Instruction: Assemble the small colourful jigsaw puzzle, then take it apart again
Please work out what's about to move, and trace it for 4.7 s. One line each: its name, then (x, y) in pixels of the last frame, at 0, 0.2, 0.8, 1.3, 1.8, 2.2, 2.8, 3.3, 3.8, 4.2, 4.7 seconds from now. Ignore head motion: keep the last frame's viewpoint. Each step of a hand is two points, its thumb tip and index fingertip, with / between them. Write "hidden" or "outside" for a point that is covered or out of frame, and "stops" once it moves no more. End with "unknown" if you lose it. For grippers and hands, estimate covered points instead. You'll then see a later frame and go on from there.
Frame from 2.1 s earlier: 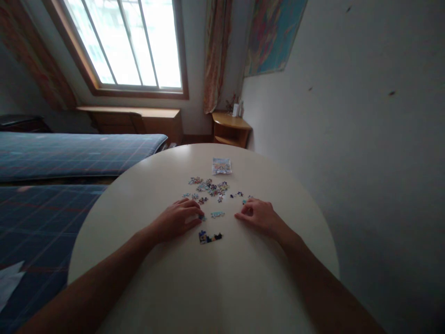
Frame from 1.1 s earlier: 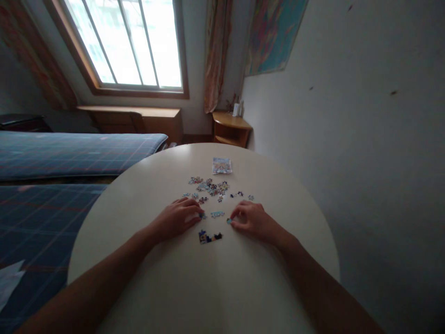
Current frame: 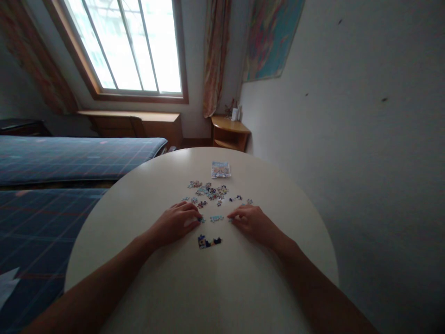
left hand: (198, 222)/(201, 221) (198, 222)/(201, 221) (198, 222)/(201, 221) (198, 219)/(200, 218) (198, 219)/(201, 216) (198, 219)/(201, 217) (197, 219)/(201, 218) (205, 220)/(208, 216) (229, 217)/(225, 216) (225, 215)/(223, 217) (224, 214)/(220, 219)
right hand: (233, 220)/(228, 220) (236, 219)/(228, 217) (236, 216)/(236, 218) (232, 224)/(229, 221) (233, 228)/(231, 220) (233, 229)/(232, 220) (232, 225)/(231, 222) (232, 211)/(228, 212) (230, 212)/(225, 213) (226, 215)/(224, 213) (224, 221)/(222, 214)

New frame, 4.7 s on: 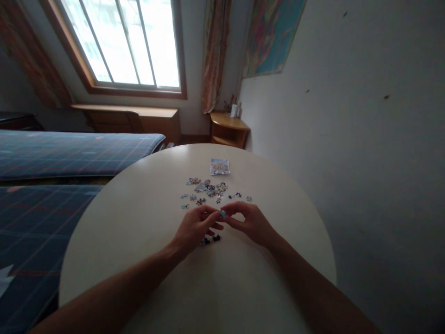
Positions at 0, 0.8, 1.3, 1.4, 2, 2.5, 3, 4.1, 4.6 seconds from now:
small light blue jigsaw piece: (222, 214) (224, 215) (226, 217) (223, 215) (223, 212) (222, 215) (222, 214) (239, 201) (261, 198)
left hand: (224, 212)/(219, 217) (224, 217)/(222, 222) (227, 218)/(222, 223) (225, 215)/(220, 221) (224, 216)/(221, 221) (226, 218)/(222, 223) (226, 217)/(222, 223) (184, 194)/(184, 195) (182, 201)/(181, 203)
right hand: (223, 219)/(221, 211) (227, 216)/(225, 214) (228, 213)/(223, 212) (227, 213)/(223, 211) (227, 215)/(221, 207) (227, 215)/(222, 211) (227, 215)/(222, 210) (240, 204)/(237, 199) (263, 198)/(261, 195)

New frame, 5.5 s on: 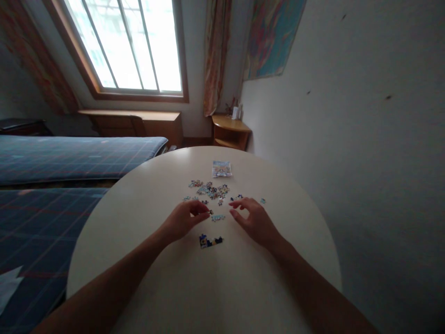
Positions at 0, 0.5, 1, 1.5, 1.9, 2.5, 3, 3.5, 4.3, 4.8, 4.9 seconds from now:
small light blue jigsaw piece: (263, 201) hidden hidden hidden (228, 212) (225, 218) (225, 219) (225, 221) (224, 218) (238, 214) (238, 214)
small blue multicoloured jigsaw piece: (211, 212) (223, 219) (221, 217) (223, 219) (225, 220) (224, 222) (225, 223) (224, 224) (223, 221) (237, 218) (238, 218)
left hand: (209, 215)/(208, 215) (219, 223)/(218, 222) (216, 217)/(217, 217) (218, 218)/(220, 219) (220, 219)/(219, 219) (221, 221)/(219, 222) (222, 222)/(219, 223) (221, 223)/(223, 221) (221, 219)/(221, 221) (219, 230)/(225, 219) (219, 231)/(226, 220)
right hand: (232, 210)/(230, 206) (241, 208)/(235, 205) (259, 213)/(259, 213) (244, 217)/(241, 210) (229, 210)/(229, 204) (225, 215)/(226, 205) (225, 218)/(224, 204) (224, 218)/(225, 204) (225, 218)/(225, 209) (241, 215)/(238, 212) (241, 215)/(239, 213)

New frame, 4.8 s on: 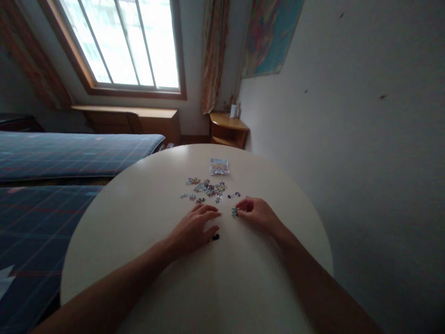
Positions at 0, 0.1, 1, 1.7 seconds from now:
left hand: (216, 227)/(222, 217) (216, 229)/(223, 218) (207, 214)/(212, 211) (181, 195)/(185, 196)
right hand: (238, 213)/(235, 210) (238, 213)/(236, 210) (237, 212)/(233, 211) (244, 204)/(241, 197)

